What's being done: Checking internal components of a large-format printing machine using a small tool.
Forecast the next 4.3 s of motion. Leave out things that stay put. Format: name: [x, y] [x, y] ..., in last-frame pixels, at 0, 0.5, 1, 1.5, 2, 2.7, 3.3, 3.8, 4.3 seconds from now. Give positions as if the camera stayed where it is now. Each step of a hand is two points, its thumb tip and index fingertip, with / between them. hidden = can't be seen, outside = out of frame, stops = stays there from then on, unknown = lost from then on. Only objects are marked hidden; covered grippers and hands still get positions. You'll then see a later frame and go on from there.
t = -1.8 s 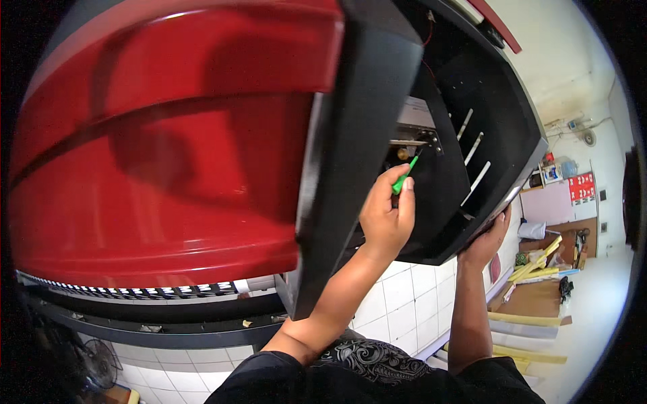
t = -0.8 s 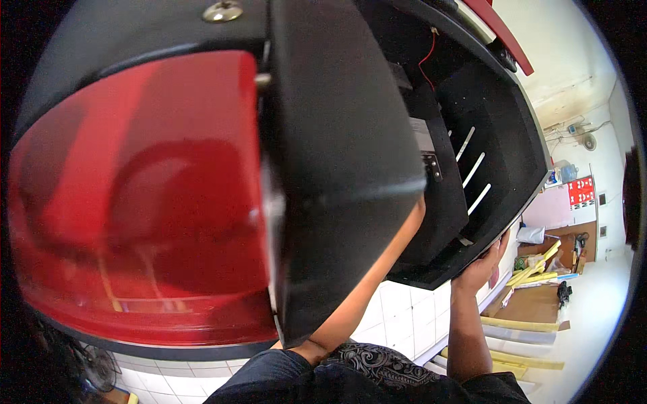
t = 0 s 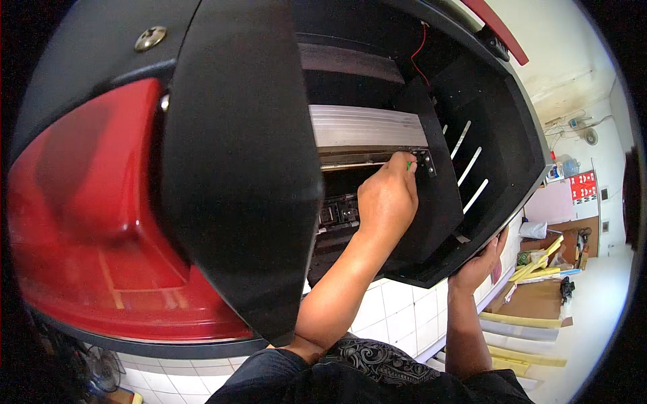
small green screwdriver: [409, 165] [407, 167] [408, 169] [408, 168] hidden hidden hidden hidden [399, 179]
left hand: [412, 166]/[407, 161] [408, 167]/[406, 163] [409, 170]/[406, 164] [412, 168]/[409, 163] [411, 168]/[407, 162] [408, 170]/[405, 165] [413, 164]/[409, 160] [410, 175]/[408, 168] [398, 185]/[396, 176]

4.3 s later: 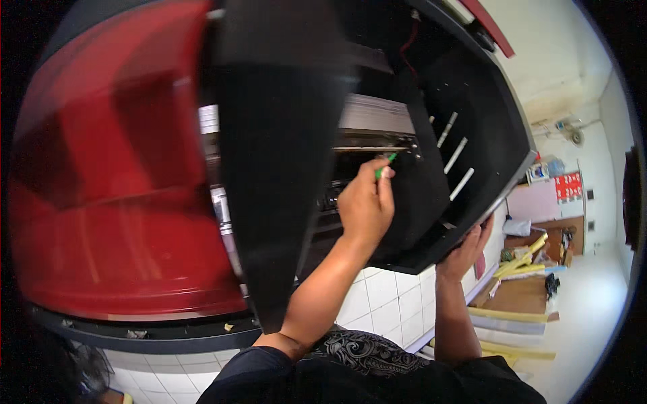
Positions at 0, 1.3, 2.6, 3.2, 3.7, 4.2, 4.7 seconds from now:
small green screwdriver: [385, 165] [405, 272] hidden hidden hidden hidden hidden
left hand: [384, 170]/[382, 162] [392, 283]/[405, 269] [285, 323]/[286, 316] [291, 323]/[285, 320] stops

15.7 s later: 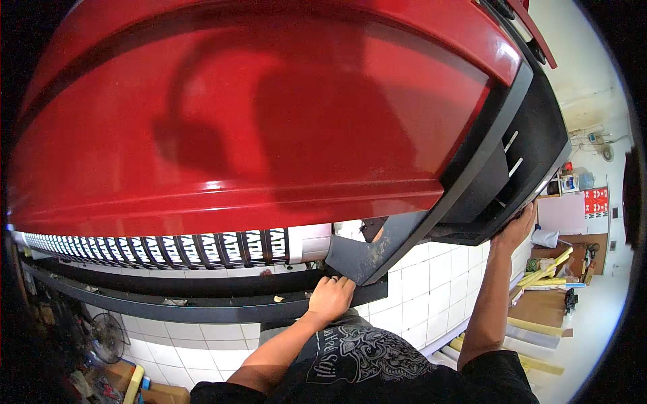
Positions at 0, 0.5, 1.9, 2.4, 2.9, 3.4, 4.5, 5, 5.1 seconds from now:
left hand: [350, 292]/[346, 291] [352, 290]/[349, 288] [350, 291]/[347, 289] [365, 287]/[370, 277] [464, 175]/[461, 161] [461, 146]/[462, 132] [463, 143]/[461, 137] [464, 139]/[459, 134] [468, 140]/[463, 134]

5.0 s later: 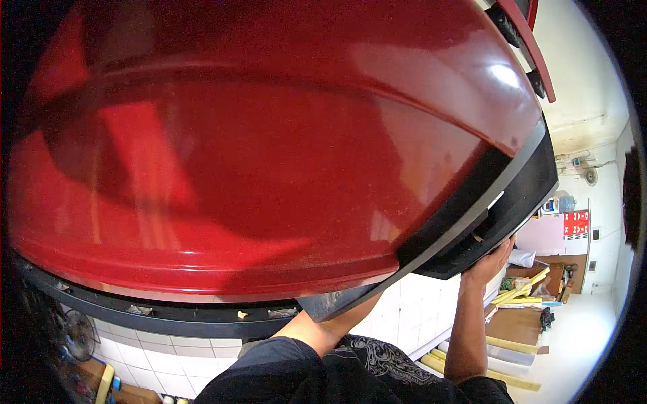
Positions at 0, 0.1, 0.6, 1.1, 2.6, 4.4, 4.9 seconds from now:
left hand: [442, 169]/[438, 163] [447, 169]/[442, 162] [447, 165]/[438, 167] [444, 167]/[436, 166] [242, 321]/[238, 320] [246, 314]/[240, 313] [246, 314]/[240, 312]

